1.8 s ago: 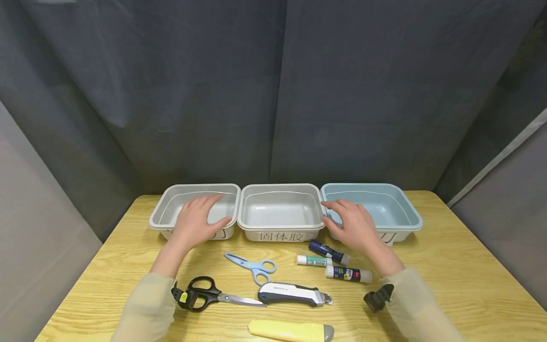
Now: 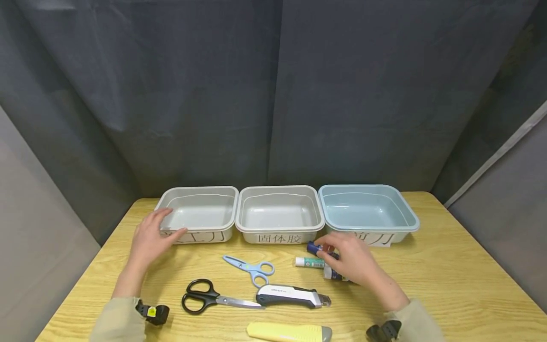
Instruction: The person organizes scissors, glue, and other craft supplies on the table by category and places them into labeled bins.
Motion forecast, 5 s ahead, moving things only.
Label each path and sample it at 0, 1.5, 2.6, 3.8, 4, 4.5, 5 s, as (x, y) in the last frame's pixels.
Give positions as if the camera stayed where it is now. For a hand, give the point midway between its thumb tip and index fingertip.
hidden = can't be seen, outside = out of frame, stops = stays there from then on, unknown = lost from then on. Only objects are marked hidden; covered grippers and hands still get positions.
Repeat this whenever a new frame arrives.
black and white utility knife: (292, 296) (292, 296) (292, 296) (286, 282) (283, 276) (272, 259) (264, 244)
left hand: (189, 218) (174, 218) unknown
right hand: (322, 248) (301, 286) (298, 293) (294, 280) (291, 272) (281, 256) (274, 241)

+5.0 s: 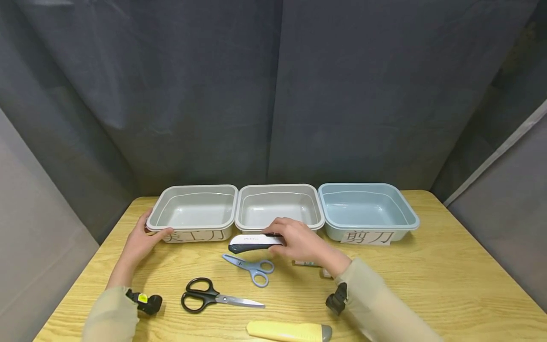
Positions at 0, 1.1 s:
black and white utility knife: (264, 242) (246, 220)
right hand: (274, 240) (256, 218)

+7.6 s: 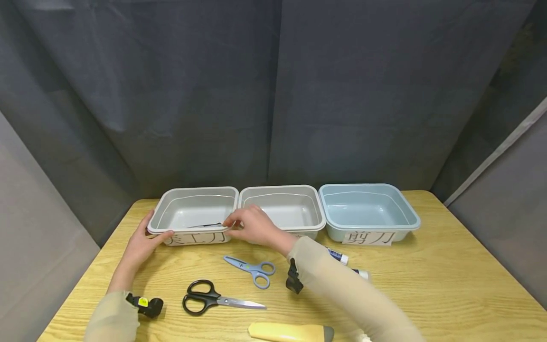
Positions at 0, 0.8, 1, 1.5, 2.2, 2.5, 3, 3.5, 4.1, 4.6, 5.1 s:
right hand: (234, 229) (246, 238) (250, 241) (259, 250) (273, 265) (280, 274) (289, 288) (298, 310) (297, 327) stops

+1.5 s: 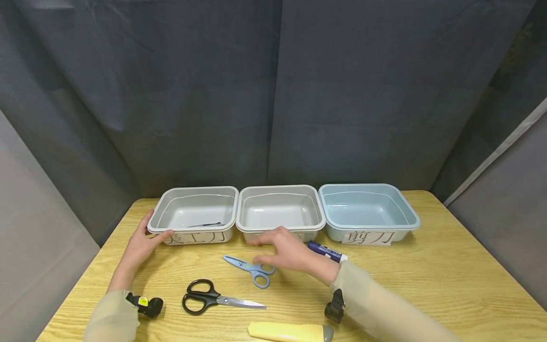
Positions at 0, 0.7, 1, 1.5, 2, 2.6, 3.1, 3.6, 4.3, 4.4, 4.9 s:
yellow utility knife: (291, 332) (291, 332) (291, 332) (291, 332) (291, 332) (291, 332) (291, 332) (291, 330) (291, 324) (290, 323) (284, 304)
right hand: (259, 250) (272, 265) (280, 274) (289, 288) (297, 309) (297, 326) (297, 328) (300, 327) (301, 322) (301, 320) (296, 301)

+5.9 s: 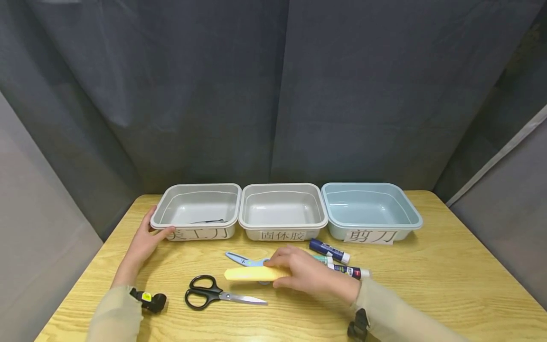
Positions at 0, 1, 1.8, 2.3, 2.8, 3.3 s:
yellow utility knife: (264, 274) (245, 253) (234, 235) (231, 226) (225, 217) (220, 211)
right hand: (276, 272) (260, 252) (249, 234) (247, 225) (241, 216) (236, 212)

